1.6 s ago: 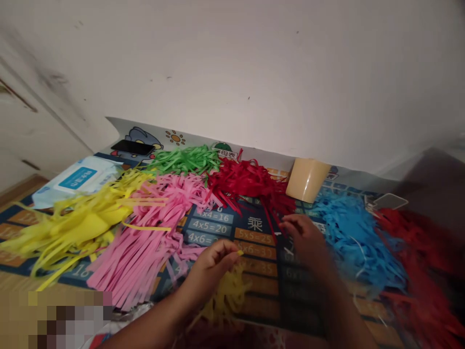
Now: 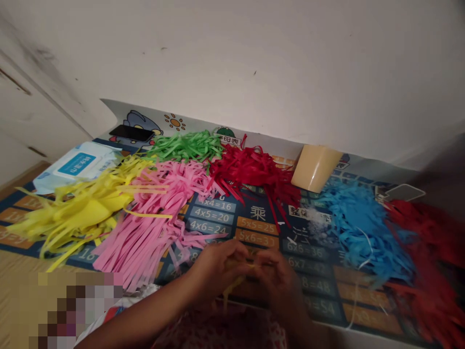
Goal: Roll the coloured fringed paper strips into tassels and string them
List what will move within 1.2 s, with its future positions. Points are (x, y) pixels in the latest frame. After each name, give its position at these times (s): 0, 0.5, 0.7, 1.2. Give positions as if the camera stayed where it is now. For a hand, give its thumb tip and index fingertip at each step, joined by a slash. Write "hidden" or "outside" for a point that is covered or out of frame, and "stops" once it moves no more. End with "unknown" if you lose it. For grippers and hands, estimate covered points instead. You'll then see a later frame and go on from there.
yellow fringed paper strip: (243, 273) (253, 275) (256, 277) (264, 273)
left hand: (248, 268)/(248, 261) (252, 275)/(250, 274) (250, 280)/(257, 283) (259, 277)/(259, 285)
right hand: (256, 267)/(257, 260) (260, 273)/(256, 278) (258, 276)/(255, 280) (282, 268)/(279, 268)

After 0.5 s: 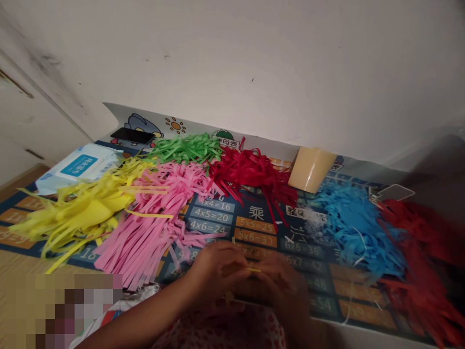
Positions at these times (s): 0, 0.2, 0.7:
yellow fringed paper strip: (252, 270) (255, 272) (262, 269)
left hand: (251, 270)/(249, 269) (249, 274)/(255, 277) (258, 273)/(257, 281)
right hand: (258, 268)/(254, 273) (257, 271)/(254, 275) (280, 263)/(277, 264)

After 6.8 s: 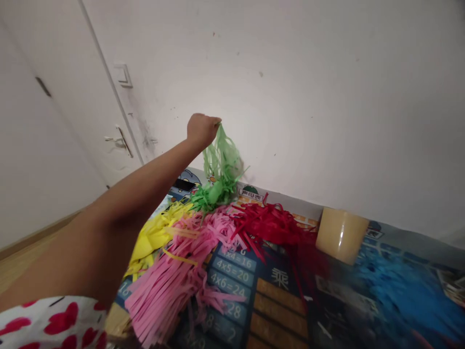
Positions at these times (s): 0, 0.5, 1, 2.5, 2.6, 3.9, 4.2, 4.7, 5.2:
green fringed paper strip: (221, 158) (230, 225) (246, 275) outside (290, 348) (277, 321) (276, 322) (287, 322) (286, 316)
left hand: (219, 125)/(221, 124) (230, 252)/(247, 241) (227, 303)/(245, 293) outside outside (265, 301)/(258, 303) (265, 299)/(256, 300) (264, 305)/(267, 306) (267, 321)/(268, 316)

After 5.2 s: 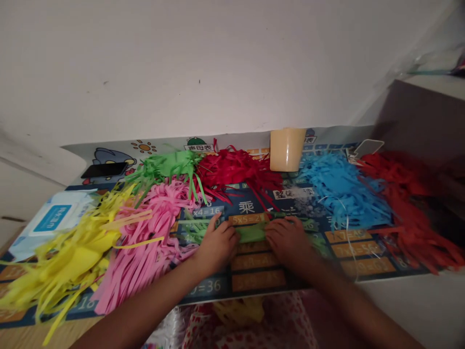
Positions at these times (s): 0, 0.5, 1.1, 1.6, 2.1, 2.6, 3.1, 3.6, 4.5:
green fringed paper strip: (251, 234) (243, 231) (242, 233) (241, 235) (242, 233) (244, 234) (249, 232) (249, 229) (243, 229)
left hand: (238, 245)/(238, 241) (230, 231)/(229, 237) (230, 238)/(234, 237) (231, 243)/(235, 240) (232, 241)/(236, 240) (231, 229)/(225, 237) (229, 228)/(233, 229) (237, 234)/(239, 231) (230, 224)/(229, 229)
right hand: (264, 236)/(260, 236) (257, 231)/(258, 234) (256, 237)/(254, 237) (251, 251)/(246, 240) (249, 246)/(248, 241) (257, 229)/(262, 235) (267, 222)/(268, 223) (257, 229)/(256, 230) (258, 226)/(259, 227)

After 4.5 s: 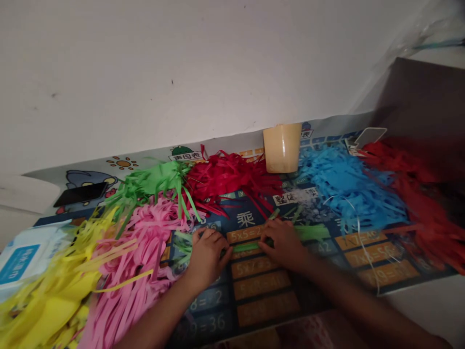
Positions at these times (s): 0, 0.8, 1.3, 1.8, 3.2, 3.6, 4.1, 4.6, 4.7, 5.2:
green fringed paper strip: (246, 247) (243, 247) (243, 247) (245, 247) (230, 304) (240, 322) (249, 296) stops
left hand: (230, 245)/(229, 250) (236, 251)/(238, 253) (231, 248)/(234, 248) (235, 253)/(243, 252) (217, 277)/(222, 279) (256, 279)/(258, 277) (249, 287)/(255, 289) (252, 286)/(257, 290) (252, 288)/(258, 291) (255, 297)/(254, 284)
right hand: (261, 241)/(263, 243) (252, 246)/(253, 249) (255, 242)/(258, 244) (250, 254)/(252, 255) (328, 225)/(325, 223) (288, 259)/(285, 257) (262, 283)/(264, 282) (264, 284)/(266, 283) (264, 285)/(266, 285) (268, 286)/(266, 283)

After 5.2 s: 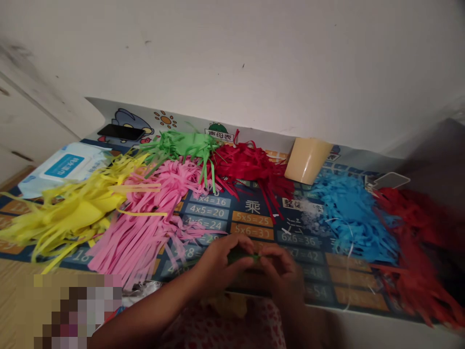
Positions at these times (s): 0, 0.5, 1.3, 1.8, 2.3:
green fringed paper strip: (247, 258) (247, 259) (253, 262) (249, 267) (248, 273)
left hand: (251, 259)/(253, 249) (248, 257)/(248, 252) (256, 258)/(259, 262) (265, 278)/(265, 282) (261, 258)/(256, 254)
right hand: (262, 256)/(261, 254) (257, 260)/(257, 254) (261, 259)/(255, 257) (345, 219)/(338, 215) (355, 216)/(348, 220)

